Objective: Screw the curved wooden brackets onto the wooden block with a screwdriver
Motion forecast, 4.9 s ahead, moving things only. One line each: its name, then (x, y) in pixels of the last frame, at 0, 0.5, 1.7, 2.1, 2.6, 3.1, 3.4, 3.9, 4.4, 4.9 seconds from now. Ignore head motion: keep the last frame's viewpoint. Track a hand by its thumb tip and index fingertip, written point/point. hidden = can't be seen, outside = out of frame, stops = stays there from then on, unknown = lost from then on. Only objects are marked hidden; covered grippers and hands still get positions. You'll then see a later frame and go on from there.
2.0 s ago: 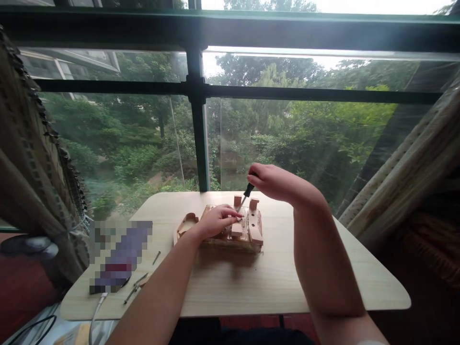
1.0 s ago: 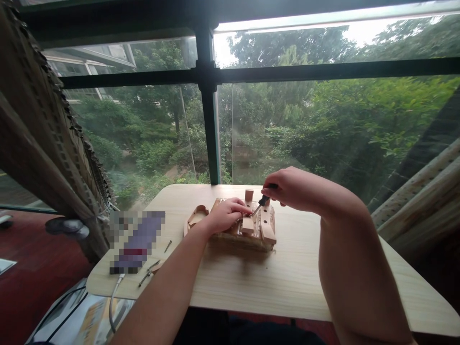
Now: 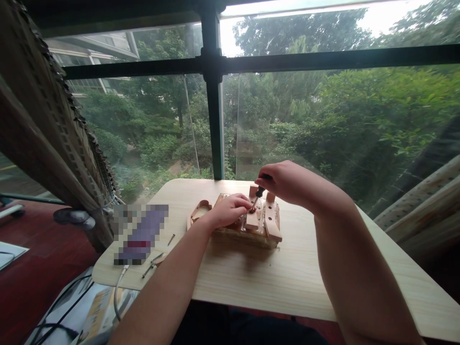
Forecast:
left hand: (246, 210)/(254, 214) (255, 210)/(256, 210) (253, 209)/(255, 212) (250, 208)/(254, 211) (256, 205)/(255, 208) (257, 207)/(255, 205) (257, 205)/(254, 209) (257, 207)/(257, 209) (257, 208)/(255, 208) (255, 209)/(254, 204)
right hand: (258, 180)/(264, 187) (255, 172)/(244, 164) (260, 179)/(269, 185) (256, 177)/(259, 178) (253, 183)/(256, 183) (251, 181)/(259, 183) (245, 183)/(250, 176) (246, 181)/(263, 184) (251, 179)/(266, 186) (246, 180)/(264, 185)

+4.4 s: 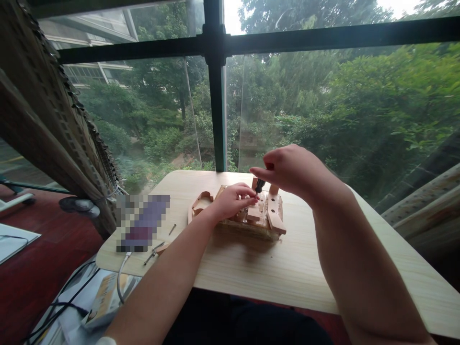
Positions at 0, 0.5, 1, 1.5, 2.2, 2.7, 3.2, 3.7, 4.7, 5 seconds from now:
black-handled screwdriver: (260, 183) (259, 184) (257, 182) (254, 180) (255, 181) (257, 181) (252, 178) (253, 184) (261, 185) (255, 178)
right hand: (254, 169)/(270, 177) (248, 170)/(268, 176) (263, 170)/(265, 173) (258, 171)/(252, 169) (251, 174)/(250, 169) (255, 173)/(256, 172) (252, 173)/(256, 172) (242, 175)/(254, 179) (251, 171)/(270, 179) (246, 177)/(250, 166)

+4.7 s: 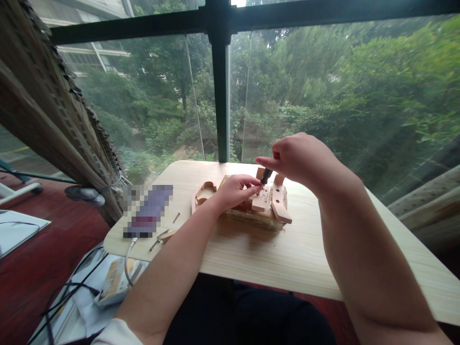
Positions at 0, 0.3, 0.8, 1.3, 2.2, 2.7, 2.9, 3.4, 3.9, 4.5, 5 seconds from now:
black-handled screwdriver: (267, 174) (261, 167) (265, 174) (268, 153) (290, 136) (296, 127) (297, 125) (301, 123) (304, 125) stops
curved wooden bracket: (204, 194) (204, 194) (204, 194) (205, 192) (206, 190) (210, 187) (221, 178) (259, 181) (258, 175) (248, 198) (257, 196)
metal screw: (259, 194) (258, 193) (267, 191) (275, 188) (275, 188) (275, 188) (275, 188) hidden hidden hidden hidden
left hand: (263, 187)/(262, 188) (262, 185)/(261, 186) (260, 187)/(262, 187) (238, 198)/(242, 177) (207, 216)/(206, 215) (210, 204)/(213, 206) (223, 190)/(222, 190) (251, 193)/(262, 191) (242, 190)/(243, 190) (240, 167)/(249, 165) (258, 176)/(267, 172)
right hand: (257, 160)/(277, 168) (252, 166)/(256, 154) (254, 162)/(277, 171) (277, 142)/(275, 147) (306, 126)/(302, 129) (311, 118)/(312, 116) (313, 117)/(314, 114) (320, 114)/(317, 113) (325, 113)/(320, 113) (327, 111)/(320, 114) (329, 111)/(322, 114)

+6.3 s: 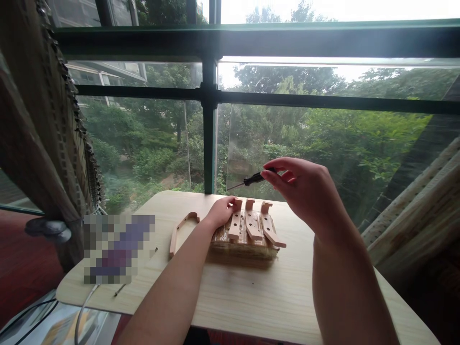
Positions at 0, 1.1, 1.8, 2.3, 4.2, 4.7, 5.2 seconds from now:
black-handled screwdriver: (254, 178) (253, 185) (144, 251) (146, 265) (283, 158) (264, 177) (246, 196)
metal screw: hidden hidden (118, 274) (114, 277) (210, 208) (220, 201) (227, 195)
left hand: (236, 205)/(241, 202) (167, 243)/(174, 236) (124, 277)/(126, 272) (114, 281)/(121, 281) (215, 194)/(215, 197) (226, 193)/(226, 194) (227, 192)/(230, 198)
right hand: (264, 171)/(263, 170) (262, 177)/(262, 176) (151, 262)/(157, 263) (157, 271)/(156, 275) (297, 148)/(298, 139) unknown

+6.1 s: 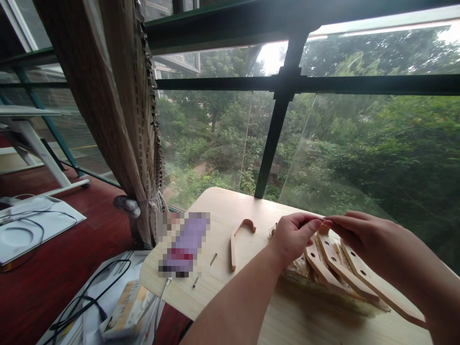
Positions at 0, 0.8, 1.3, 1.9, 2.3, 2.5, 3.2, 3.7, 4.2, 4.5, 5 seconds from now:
black-handled screwdriver: hidden (358, 237) (351, 229) (342, 235) (329, 234) (327, 233) (322, 231) (322, 231) (323, 232) (322, 232) hidden
curved wooden bracket: (318, 264) (318, 264) (318, 264) (318, 264) (322, 264) (320, 262) (321, 263) (327, 266) (322, 264) (325, 264) (320, 262)
metal screw: (323, 222) (327, 230) (326, 230) (321, 239) (311, 239) (310, 239) (309, 239) (311, 240) (311, 241) (312, 240) hidden
left hand: (324, 219)/(323, 221) (331, 230)/(331, 230) (328, 231)/(328, 231) (302, 232)/(310, 237) (300, 233)/(307, 238) (301, 234)/(306, 238) (301, 239)/(307, 243) (303, 240)/(306, 243) (304, 240)/(307, 242) stops
right hand: (331, 221)/(324, 224) (333, 224)/(329, 234) (329, 227)/(329, 235) (326, 241)/(322, 243) (317, 241)/(316, 244) (316, 239)/(318, 244) (313, 236)/(316, 246) (315, 236)/(317, 245) (313, 239)/(319, 249) (318, 238)/(317, 246) (315, 235)/(313, 242)

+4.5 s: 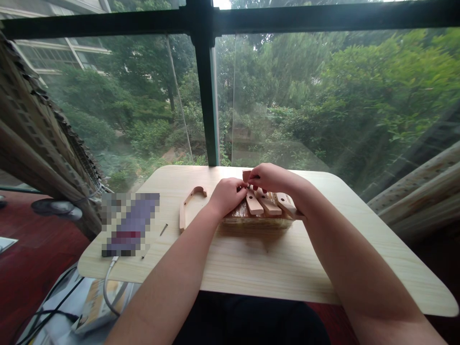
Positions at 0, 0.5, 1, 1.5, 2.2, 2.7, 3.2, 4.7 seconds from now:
black-handled screwdriver: (255, 177) hidden hidden hidden (256, 181) (258, 181) hidden (267, 171)
right hand: (251, 183)/(253, 190) (250, 182)/(251, 188) (254, 186)/(249, 191) (252, 186)/(253, 192) (249, 189)/(244, 192) (251, 187)/(247, 191) (246, 188)/(244, 190) (258, 168)/(253, 165)

